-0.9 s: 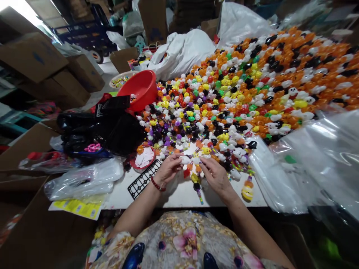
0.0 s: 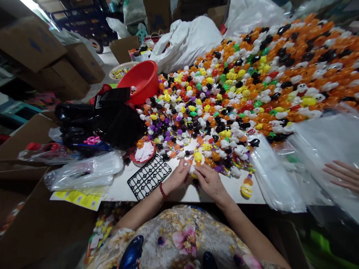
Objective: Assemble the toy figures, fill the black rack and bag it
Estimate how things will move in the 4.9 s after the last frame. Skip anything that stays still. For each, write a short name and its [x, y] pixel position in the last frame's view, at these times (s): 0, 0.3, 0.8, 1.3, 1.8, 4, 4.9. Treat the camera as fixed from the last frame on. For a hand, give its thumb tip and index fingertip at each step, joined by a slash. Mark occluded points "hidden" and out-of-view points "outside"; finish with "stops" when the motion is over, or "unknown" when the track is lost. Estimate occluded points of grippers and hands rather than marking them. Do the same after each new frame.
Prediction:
toy stick with white body: hidden hidden [184, 136] [198, 157] [204, 166] [199, 179] hidden
left hand: [192, 164]/[189, 169] [186, 154]/[187, 159] [179, 150]/[181, 150] [181, 124]/[185, 122] [182, 124]/[181, 124] unknown
right hand: [195, 170]/[189, 170] [217, 157]/[212, 152] [184, 143]/[181, 142] [193, 156]/[191, 152] [200, 167]/[197, 159] [196, 183]/[197, 186] [201, 159]/[195, 147]

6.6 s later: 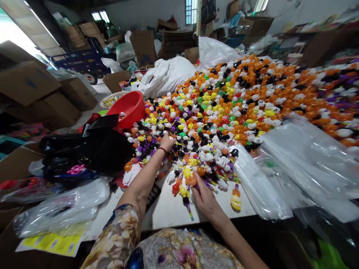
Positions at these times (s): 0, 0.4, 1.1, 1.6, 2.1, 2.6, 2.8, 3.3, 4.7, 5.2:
white toy head: [172, 139] [180, 167] [178, 176] [181, 183] [193, 162] stops
toy stick with purple body: hidden hidden hidden hidden hidden [188, 175] [191, 178] [190, 176] [187, 188] [216, 154]
yellow toy head: hidden hidden hidden hidden hidden hidden hidden [174, 157] [182, 188] [211, 148]
left hand: [178, 140]/[174, 138] [181, 161]/[180, 165] [183, 170]/[181, 179] [181, 172]/[181, 182] [166, 159]/[166, 159] [171, 144]/[175, 142] [171, 141]/[175, 140] [174, 155]/[171, 154] [182, 170]/[183, 181] [172, 154]/[172, 152]
right hand: [194, 187]/[191, 171] [194, 182]/[189, 170] [192, 187]/[188, 179] [189, 186]/[183, 180] [190, 174]/[186, 165] [191, 179]/[186, 163] [195, 182]/[190, 166] [191, 180]/[188, 169] [189, 187]/[184, 185] [196, 174]/[196, 159]

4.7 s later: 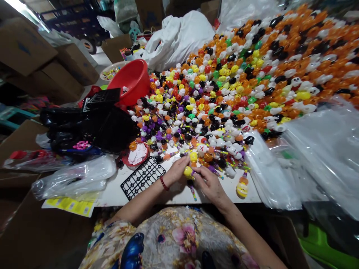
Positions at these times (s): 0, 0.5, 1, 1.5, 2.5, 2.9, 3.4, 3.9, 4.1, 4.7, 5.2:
toy stick with purple body: [194, 173] [231, 141] [231, 141] hidden hidden hidden hidden hidden hidden hidden hidden
yellow toy head: [188, 172] [224, 133] [224, 133] [224, 133] [224, 133] [224, 133] [224, 133] [224, 133] [224, 133] hidden hidden
toy stick with black body: hidden hidden [204, 159] [198, 163] [202, 160] [202, 170] [223, 147] hidden hidden hidden hidden
white toy head: hidden hidden hidden hidden [193, 155] [196, 168] [215, 141] hidden hidden hidden hidden
green toy head: hidden hidden hidden hidden hidden hidden hidden hidden [190, 115] [165, 159] [158, 180]
left hand: [190, 155]/[189, 165] [179, 137]/[179, 135] [184, 121]/[186, 116] [183, 123]/[184, 119] [195, 158]/[192, 151] [197, 166]/[194, 165] [196, 144]/[195, 146] [196, 119]/[194, 118] [193, 116]/[191, 116] [164, 154]/[165, 153] [159, 183]/[160, 177]
right hand: [196, 172]/[191, 170] [205, 160]/[208, 145] [205, 164]/[202, 147] [199, 168]/[195, 155] [205, 167]/[199, 154] [203, 171]/[195, 162] [221, 153]/[221, 142] [214, 161]/[212, 150] [216, 161]/[212, 147] [205, 142]/[202, 133] [181, 141]/[179, 136]

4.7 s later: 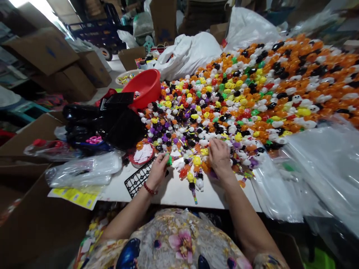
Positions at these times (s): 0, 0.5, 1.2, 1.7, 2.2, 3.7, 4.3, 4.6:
green toy head: [170, 160] [161, 180] [163, 192] [165, 197] [168, 191] [198, 159] stops
toy stick with black body: hidden [186, 141] [173, 188] [171, 196] [173, 190] hidden hidden hidden
black toy head: hidden hidden hidden hidden hidden [158, 158] [165, 168] [167, 171]
left hand: [170, 154]/[170, 154] [163, 180]/[164, 177] [163, 185]/[165, 186] [168, 186]/[165, 192] [168, 178]/[165, 188] [160, 155]/[159, 157] [163, 162]/[164, 168] [164, 165]/[165, 170]
right hand: [208, 148]/[206, 139] [185, 145]/[184, 140] [178, 190]/[169, 184] [172, 196]/[168, 196] [174, 190]/[175, 191] [179, 170]/[177, 170] [179, 176]/[178, 174] [179, 176]/[178, 175]

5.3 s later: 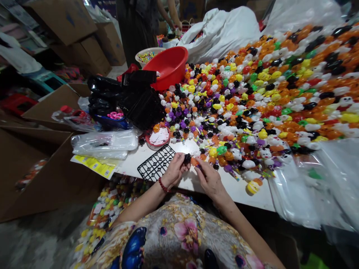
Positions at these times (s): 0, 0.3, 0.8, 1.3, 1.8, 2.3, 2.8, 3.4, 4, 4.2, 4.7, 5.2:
black toy head: [187, 158] [187, 161] [188, 164] [190, 168] [186, 164] [190, 169] [188, 168] [191, 170] [192, 173] [192, 172] [190, 174] [187, 174]
toy stick with orange body: [194, 161] [194, 166] [194, 168] [194, 172] [191, 168] [194, 172] [193, 172] [199, 173] stops
left hand: [187, 153]/[185, 158] [188, 156]/[187, 159] [190, 158]/[188, 164] [193, 163]/[189, 169] [189, 156]/[186, 162] [191, 160]/[189, 169] [189, 157]/[191, 161] [194, 171]/[194, 168] [194, 171]/[195, 171] [194, 172]/[195, 171] [192, 170]/[193, 171] [192, 167]/[189, 172]
right hand: [196, 168]/[193, 157] [197, 169]/[192, 163] [195, 170]/[192, 168] [194, 172]/[192, 173] [192, 170]/[193, 172] [193, 173]/[194, 178] [193, 175]/[190, 168] [198, 175]/[196, 172] [199, 175]/[199, 175] [199, 176]/[199, 175] [198, 179]/[194, 178] [198, 177]/[195, 175]

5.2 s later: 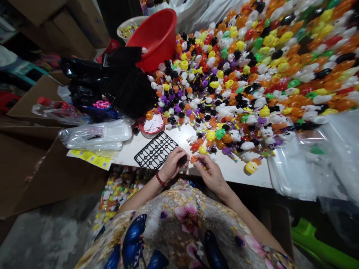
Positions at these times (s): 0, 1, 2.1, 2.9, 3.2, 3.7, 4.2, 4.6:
black toy head: [183, 160] [183, 173] hidden [189, 173] [185, 165] [190, 156] [192, 157] [194, 160]
toy stick with orange body: [194, 159] [192, 172] [194, 167] [197, 172] [192, 163] [201, 158] [198, 161] [199, 164]
left hand: [188, 152]/[185, 157] [189, 165]/[189, 170] [196, 162]/[194, 162] [200, 166]/[196, 168] [194, 157]/[191, 159] [191, 150]/[191, 153] [192, 152]/[192, 154] [194, 154]/[192, 159]
right hand: [194, 162]/[191, 160] [194, 171]/[189, 166] [197, 163]/[192, 164] [205, 163]/[202, 165] [250, 159]/[248, 154] [201, 164]/[196, 152] [201, 166]/[194, 156] [201, 167]/[196, 161]

